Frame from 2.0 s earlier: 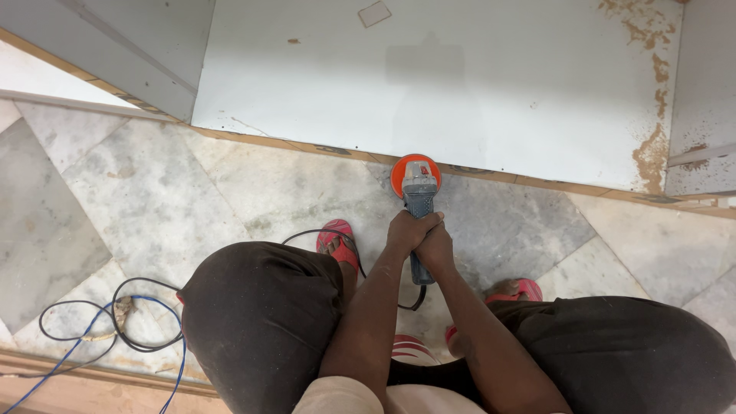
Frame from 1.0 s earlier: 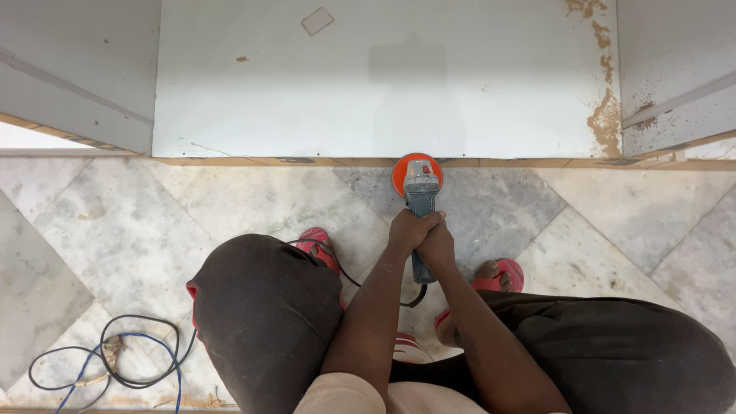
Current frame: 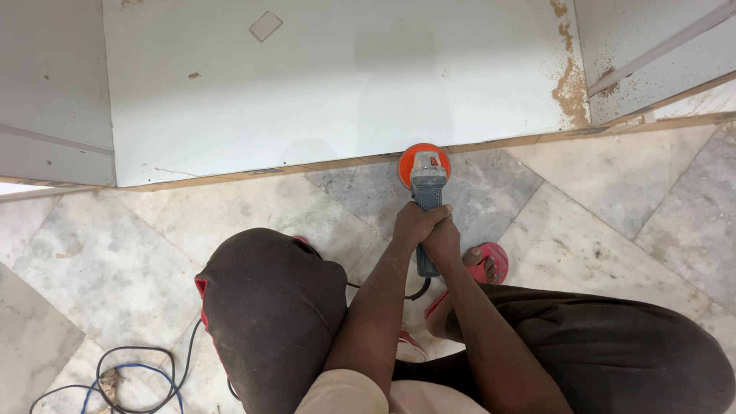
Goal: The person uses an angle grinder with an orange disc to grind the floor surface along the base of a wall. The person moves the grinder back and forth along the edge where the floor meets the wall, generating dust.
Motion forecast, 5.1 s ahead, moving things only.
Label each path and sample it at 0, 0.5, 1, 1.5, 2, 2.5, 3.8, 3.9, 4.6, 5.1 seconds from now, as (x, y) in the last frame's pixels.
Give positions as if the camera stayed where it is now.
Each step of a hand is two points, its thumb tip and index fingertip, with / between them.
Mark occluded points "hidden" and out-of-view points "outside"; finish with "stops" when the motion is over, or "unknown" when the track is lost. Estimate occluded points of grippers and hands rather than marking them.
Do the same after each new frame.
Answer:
angle grinder with orange disc: (427, 192) (445, 191) (470, 190) (398, 188) (377, 197) (404, 193) (440, 191) (442, 192) (451, 194) (407, 187)
left hand: (448, 210)/(435, 220) (466, 209)/(448, 215) (491, 212)/(469, 215) (420, 202)/(408, 214) (399, 206)/(388, 219) (427, 207)/(413, 220) (463, 209)/(445, 218) (465, 208)/(447, 218) (473, 213)/(450, 219) (428, 200)/(421, 210)
right hand: (417, 222)/(436, 220) (435, 220)/(452, 218) (454, 217)/(469, 215) (393, 219)/(411, 211) (372, 230)/(394, 219) (398, 226)/(419, 218) (431, 221)/(448, 217) (433, 221)/(450, 217) (440, 225)/(458, 220) (400, 219)/(419, 212)

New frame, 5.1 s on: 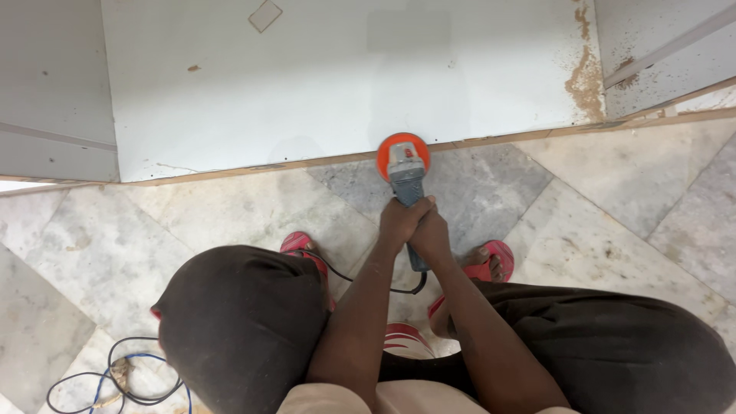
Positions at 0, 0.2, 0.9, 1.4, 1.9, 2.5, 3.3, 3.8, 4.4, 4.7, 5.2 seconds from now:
angle grinder with orange disc: (408, 184) (390, 187) (434, 190) (460, 186) (450, 180) (365, 194) (397, 195) (407, 194) (432, 190) (451, 187) (368, 148)
left hand: (430, 199)/(423, 209) (411, 199)/(407, 210) (456, 206)/(440, 214) (483, 205)/(464, 210) (472, 200)/(455, 202) (385, 205)/(382, 218) (419, 208)/(409, 219) (430, 208)/(420, 216) (454, 208)/(438, 216) (474, 210)/(454, 213) (303, 273)/(294, 279)
right hand: (402, 218)/(422, 210) (387, 219)/(406, 210) (426, 221)/(445, 214) (449, 215)/(468, 212) (438, 208)/(454, 207) (361, 226)/(385, 216) (390, 226)/(411, 215) (403, 223)/(422, 215) (426, 220)/(443, 214) (436, 215)/(454, 209) (351, 181)/(366, 158)

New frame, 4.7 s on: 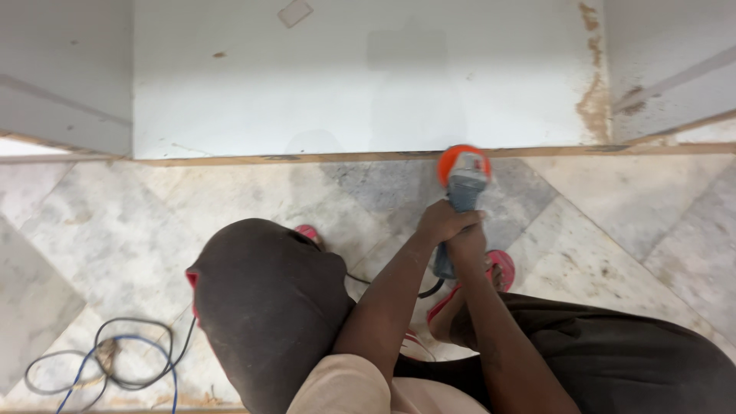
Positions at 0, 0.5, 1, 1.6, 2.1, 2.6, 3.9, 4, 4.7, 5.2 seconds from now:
angle grinder with orange disc: (462, 193) (392, 144) (293, 163) (278, 198) (229, 197) (235, 198) (279, 195) (281, 197) (310, 194) (327, 194)
left hand: (484, 216)/(462, 219) (310, 265)/(299, 270) (341, 298)/(338, 287) (288, 213)/(290, 216) (240, 205)/(247, 212) (243, 206)/(251, 215) (292, 207)/(294, 216) (293, 208)/(298, 216) (323, 209)/(319, 218) (339, 209)/(335, 217)
right hand: (445, 219)/(462, 216) (372, 175)/(389, 154) (287, 207)/(299, 185) (277, 233)/(298, 215) (231, 230)/(250, 215) (234, 230)/(254, 215) (274, 227)/(293, 216) (276, 230)/(296, 216) (304, 225)/(323, 216) (320, 224)/(339, 217)

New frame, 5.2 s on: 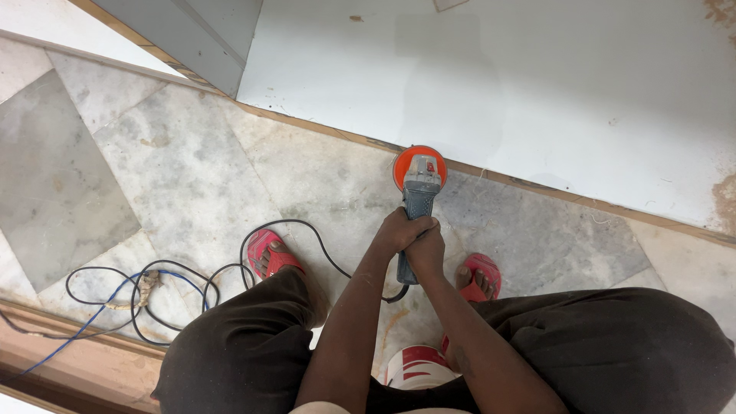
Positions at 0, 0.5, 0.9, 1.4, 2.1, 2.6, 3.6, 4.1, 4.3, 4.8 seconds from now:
angle grinder with orange disc: (419, 199) (437, 203) (453, 207) (467, 213) (485, 219) (471, 216) (325, 182) (327, 175) (331, 175) (345, 183)
left hand: (434, 221)/(417, 223) (452, 227)/(433, 229) (466, 232)/(443, 233) (481, 238)/(460, 239) (499, 245)/(475, 243) (489, 243)/(465, 237) (344, 196)/(338, 199) (345, 189)/(336, 191) (348, 189)/(339, 190) (362, 198)/(351, 197)
right hand: (403, 227)/(420, 224) (419, 229)/(437, 229) (434, 232)/(451, 232) (446, 238)/(462, 237) (460, 243)/(476, 243) (448, 247)/(468, 241) (320, 224)/(340, 209) (316, 212)/(338, 201) (317, 212)/(341, 202) (331, 217)/(352, 207)

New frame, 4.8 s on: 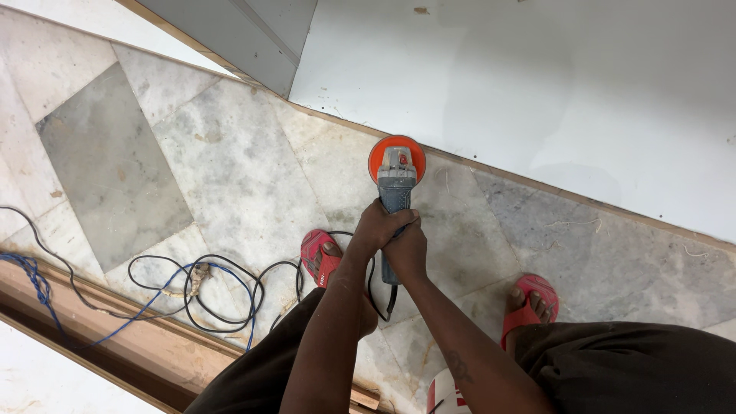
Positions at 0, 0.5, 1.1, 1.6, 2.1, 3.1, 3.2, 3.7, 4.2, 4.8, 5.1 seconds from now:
angle grinder with orange disc: (396, 193) (385, 193) (408, 192) (418, 201) (413, 198) (400, 191) (406, 191) (427, 199) (455, 206) (446, 201) (436, 195)
left hand: (414, 213)/(400, 208) (405, 212)/(391, 210) (426, 213)/(414, 209) (436, 224)/(424, 218) (432, 220)/(418, 215) (418, 209)/(407, 208) (424, 211)/(415, 209) (445, 221)/(435, 218) (474, 231)/(461, 224) (464, 226)/(451, 218) (453, 217)/(444, 214)
right hand: (378, 229)/(401, 218) (370, 233)/(393, 219) (387, 228)/(412, 217) (397, 236)/(422, 225) (392, 233)/(417, 222) (380, 225)/(406, 215) (385, 226)/(411, 216) (402, 236)/(429, 224) (428, 239)/(458, 230) (425, 235)/(450, 225) (415, 229)/(441, 217)

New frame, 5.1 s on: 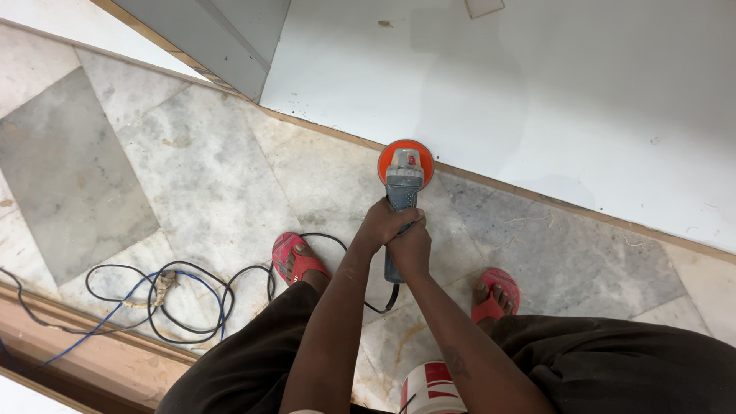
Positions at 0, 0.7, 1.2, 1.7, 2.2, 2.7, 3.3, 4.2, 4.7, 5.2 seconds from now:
angle grinder with orange disc: (403, 194) (448, 211) (462, 217) (483, 224) (521, 236) (539, 237) (474, 213) (519, 232) (536, 238) (545, 240)
left hand: (419, 213)/(411, 213) (466, 234)/(451, 232) (480, 242)/(463, 236) (501, 250)/(481, 241) (536, 265)/(515, 253) (561, 267)/(541, 258) (496, 235)/(481, 232) (540, 259)/(520, 255) (557, 266)/(535, 258) (566, 272)/(541, 261)
right hand: (383, 227)/(409, 216) (425, 240)/(451, 235) (438, 246)/(464, 239) (458, 252)/(483, 247) (493, 260)/(514, 257) (515, 271)/(539, 264) (456, 248)/(482, 237) (493, 261)/(516, 259) (509, 266)/(531, 265) (518, 270)/(540, 269)

